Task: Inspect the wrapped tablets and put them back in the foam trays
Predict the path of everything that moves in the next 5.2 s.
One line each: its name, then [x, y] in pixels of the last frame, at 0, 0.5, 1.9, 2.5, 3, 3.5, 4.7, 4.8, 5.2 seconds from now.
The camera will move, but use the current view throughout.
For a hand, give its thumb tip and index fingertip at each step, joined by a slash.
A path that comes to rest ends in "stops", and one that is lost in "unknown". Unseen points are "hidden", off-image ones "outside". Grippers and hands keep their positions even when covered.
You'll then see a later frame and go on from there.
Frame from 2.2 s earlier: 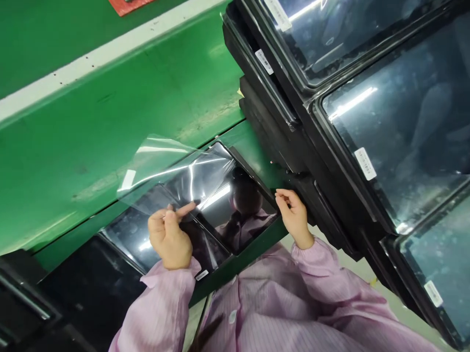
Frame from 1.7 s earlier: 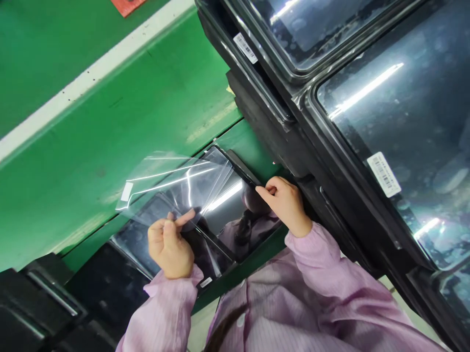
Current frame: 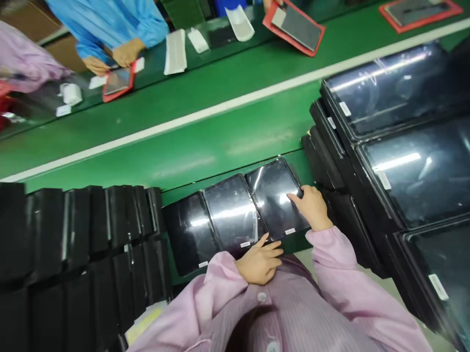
black tablet with barcode label: [278, 199] [284, 199] [229, 217] [218, 250] [214, 242] [216, 246] [213, 266] [209, 268] [200, 272]
black tablet with barcode label: [232, 215] [232, 215] [226, 224] [200, 256] [196, 248] [199, 252] [190, 268] [188, 269] [182, 271]
black tablet with barcode label: [189, 234] [191, 234] [221, 234] [173, 267] [168, 259] [172, 264] [162, 270] stops
left hand: [273, 267]/[282, 270] [185, 237]/[179, 243] [200, 221]/[201, 221] [188, 274]/[166, 242] unknown
right hand: [291, 194]/[299, 191] [291, 193]/[302, 196] [219, 212]/[229, 209] [212, 272]/[216, 237] [204, 266]/[216, 233] [209, 267]/[218, 237] [201, 285]/[217, 243] [201, 287]/[215, 245] [199, 291]/[212, 247]

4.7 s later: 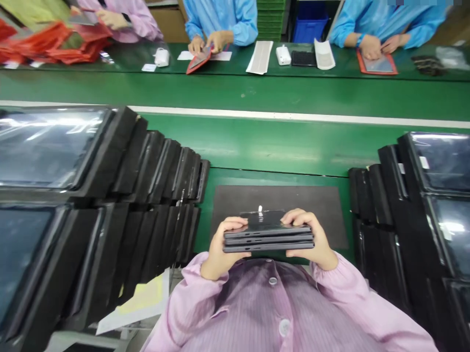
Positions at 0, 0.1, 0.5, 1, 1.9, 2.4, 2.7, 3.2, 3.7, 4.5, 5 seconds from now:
black tablet with barcode label: [268, 247] [266, 247] [264, 246] [275, 247] [304, 251] [296, 256] [276, 233] [274, 231] stops
black tablet with barcode label: [268, 240] [266, 239] [264, 239] [274, 238] [306, 240] [296, 244] [279, 232] stops
black tablet with barcode label: [268, 231] [266, 231] [264, 230] [273, 229] [307, 231] [296, 234] [282, 231] stops
left hand: [251, 254]/[241, 229] [251, 251]/[239, 228] [250, 250]/[239, 228] [254, 258]/[242, 228] [252, 228]/[253, 227] [244, 239]/[240, 235] [250, 206]/[254, 211] [271, 190]/[272, 175] [270, 189]/[271, 178] [271, 190]/[271, 178] [273, 194]/[271, 178]
right hand: [288, 255]/[296, 228] [288, 256]/[296, 229] [286, 259]/[294, 229] [288, 251]/[296, 228] [299, 227]/[293, 222] unknown

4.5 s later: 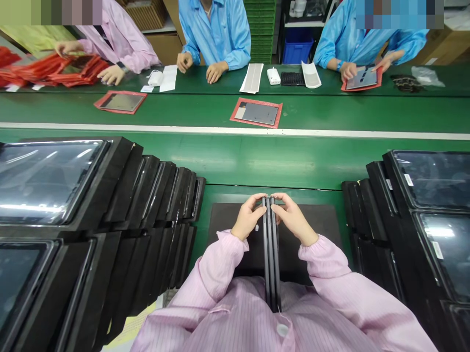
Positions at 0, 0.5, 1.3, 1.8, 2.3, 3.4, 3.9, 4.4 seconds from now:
black tablet with barcode label: [267, 253] [267, 254] [267, 254] [268, 253] [268, 251] [272, 253] [285, 250] [295, 249]
black tablet with barcode label: [272, 253] [272, 254] [273, 253] [273, 253] [273, 251] [277, 253] [297, 251] [298, 252]
black tablet with barcode label: [277, 253] [277, 254] [278, 253] [277, 252] [277, 251] [284, 253] [344, 256] [417, 295]
left hand: [265, 209]/[265, 197] [267, 214]/[265, 196] [269, 220]/[268, 192] [268, 221]/[268, 192] [269, 220]/[267, 191] [281, 217]/[275, 194] [296, 218]/[300, 204] [317, 212]/[318, 205]
right hand: [271, 207]/[271, 199] [273, 216]/[270, 197] [271, 216]/[270, 198] [268, 208]/[271, 199] [269, 219]/[269, 196] [281, 262]/[277, 223] [358, 263]/[358, 237] [453, 316]/[441, 280]

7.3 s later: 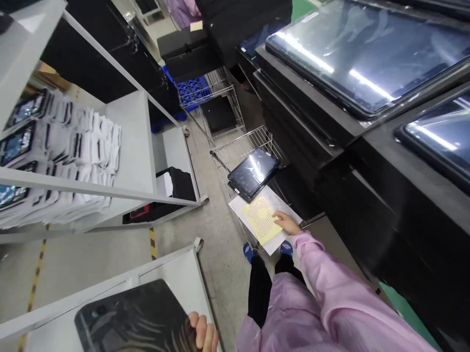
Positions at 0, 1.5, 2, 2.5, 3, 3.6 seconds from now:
black tablet with barcode label: [140, 325] hidden outside outside outside outside
right hand: [270, 219]/[270, 218] [269, 215]/[270, 217] outside unknown

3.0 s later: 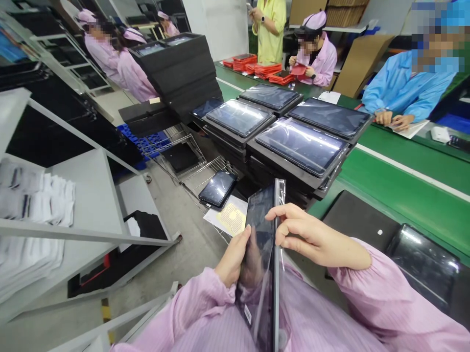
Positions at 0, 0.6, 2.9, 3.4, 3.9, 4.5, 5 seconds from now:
black tablet with barcode label: [264, 264] [259, 258] hidden hidden hidden [212, 183] [225, 175]
black foam sheet: hidden hidden [252, 199] [224, 196] [215, 189] hidden hidden
right hand: [280, 240]/[279, 251] [272, 232]/[273, 243] [260, 196]/[264, 191] [234, 198]/[234, 203] [222, 194]/[222, 196] [219, 197]/[220, 199] [275, 243]/[275, 249]

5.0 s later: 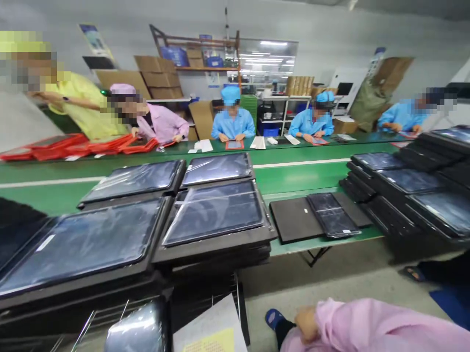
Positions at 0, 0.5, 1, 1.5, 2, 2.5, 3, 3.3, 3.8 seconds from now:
black tablet with barcode label: [332, 214] [334, 211] [332, 206] [339, 205] [338, 201] [337, 192] stops
black tablet with barcode label: [333, 218] [333, 215] [335, 207] [341, 204] [340, 202] [339, 193] stops
right hand: [275, 309]/[280, 315] [338, 212]/[339, 214] [333, 209]/[340, 209] [334, 207]/[333, 206] [317, 188]/[309, 186] [319, 186]/[314, 184] [320, 188]/[314, 184] [321, 189]/[314, 185] [322, 192]/[310, 184]

